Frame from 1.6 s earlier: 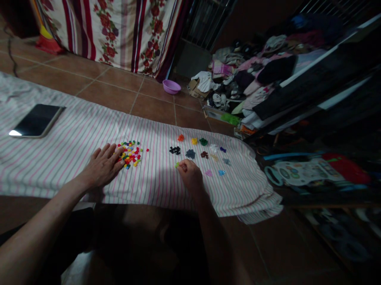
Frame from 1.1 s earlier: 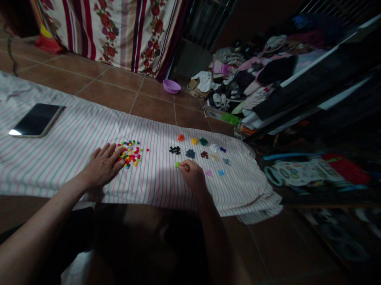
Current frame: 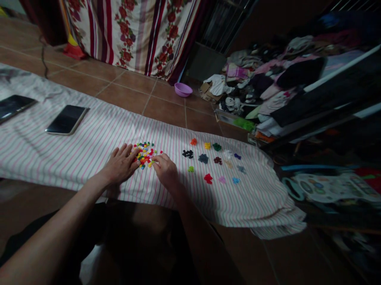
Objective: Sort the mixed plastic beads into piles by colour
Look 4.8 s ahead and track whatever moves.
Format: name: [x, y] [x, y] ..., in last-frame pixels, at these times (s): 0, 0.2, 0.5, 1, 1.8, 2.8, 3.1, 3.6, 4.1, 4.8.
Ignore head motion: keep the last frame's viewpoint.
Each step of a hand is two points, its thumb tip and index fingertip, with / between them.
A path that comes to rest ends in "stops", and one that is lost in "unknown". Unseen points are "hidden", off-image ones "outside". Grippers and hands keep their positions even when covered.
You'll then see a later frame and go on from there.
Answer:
lime green bead: [152, 161] [152, 161] [151, 161] [156, 161] [184, 169] [192, 170] [192, 170] hidden hidden hidden
right hand: [155, 163]/[151, 161] [155, 162]/[151, 161] [155, 162]/[151, 162] [159, 164]/[155, 163] [186, 171]/[183, 171] [193, 173]/[193, 176] [197, 171]/[195, 173] [189, 165]/[185, 164] [167, 160]/[160, 155] [157, 157]/[152, 153]

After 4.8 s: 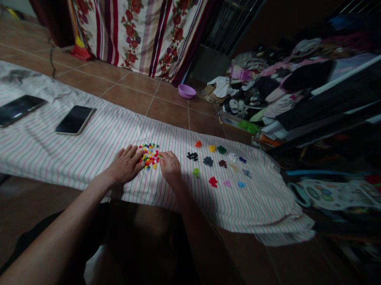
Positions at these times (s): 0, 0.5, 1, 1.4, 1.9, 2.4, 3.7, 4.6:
lime green bead: [160, 154] [163, 159] [179, 162] [195, 168] [198, 174] [196, 174] hidden hidden
right hand: [162, 158]/[156, 154] [165, 161]/[162, 160] [182, 164]/[177, 163] [198, 168]/[194, 166] [201, 177]/[200, 177] [198, 179]/[198, 179] [164, 166]/[161, 166] [160, 160]/[155, 156]

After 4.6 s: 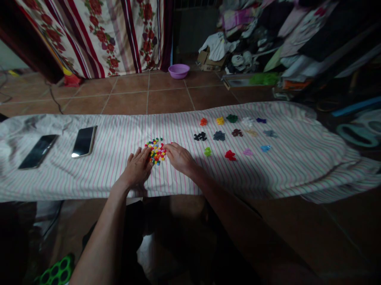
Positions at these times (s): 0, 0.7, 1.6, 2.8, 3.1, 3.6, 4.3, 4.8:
red bead: [165, 150] [166, 153] [184, 149] [227, 147] stops
right hand: [167, 152]/[162, 150] [169, 154]/[165, 153] [188, 151]/[182, 150] [234, 149]/[226, 148] [235, 152]/[223, 146] [232, 149]/[222, 148] [177, 146]/[169, 144] [173, 148]/[167, 149]

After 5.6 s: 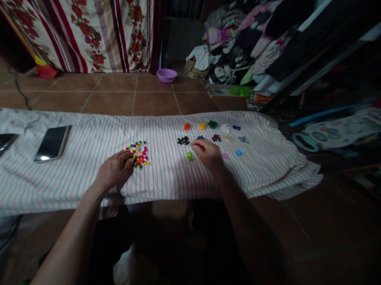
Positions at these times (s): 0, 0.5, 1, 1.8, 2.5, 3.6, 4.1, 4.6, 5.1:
red bead: [192, 144] [208, 152] [207, 153] [207, 154] hidden hidden hidden hidden hidden
right hand: [195, 146]/[191, 145] [214, 153]/[207, 152] [213, 153]/[206, 154] [212, 152]/[205, 152] [206, 146]/[201, 146] [154, 152]/[144, 147] [149, 154]/[145, 153] [148, 154]/[145, 155] [151, 152]/[147, 152]

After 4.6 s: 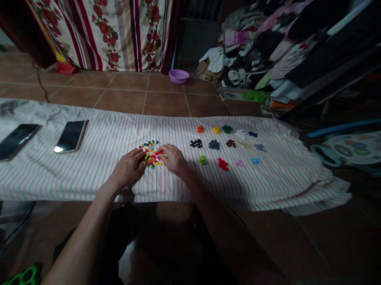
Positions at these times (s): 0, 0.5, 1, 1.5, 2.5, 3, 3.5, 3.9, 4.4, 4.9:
red bead: [158, 152] [161, 150] [169, 147] [203, 144] [221, 159] [220, 159] hidden hidden hidden hidden
right hand: [160, 154]/[157, 154] [164, 153]/[159, 152] [172, 151]/[167, 150] [206, 147]/[200, 145] [229, 160]/[222, 160] [228, 159]/[221, 160] [218, 150]/[213, 148] [188, 150]/[183, 150] [163, 158]/[157, 157] [158, 158]/[155, 157]

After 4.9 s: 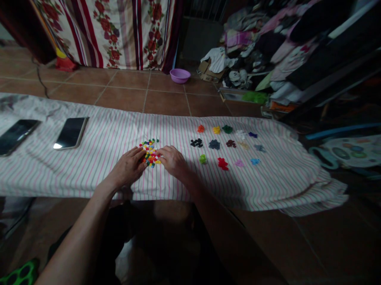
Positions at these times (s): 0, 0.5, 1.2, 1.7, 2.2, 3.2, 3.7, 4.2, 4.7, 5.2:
red bead: [158, 155] [158, 154] [164, 151] [192, 144] [223, 155] [224, 157] [224, 157] [223, 159] hidden hidden
right hand: [159, 157]/[155, 156] [161, 156]/[155, 156] [163, 153]/[161, 153] [193, 147]/[190, 146] [226, 156]/[222, 154] [226, 157]/[222, 161] [228, 157]/[223, 159] [229, 155]/[223, 156] [211, 149]/[207, 149] [178, 150]/[174, 149]

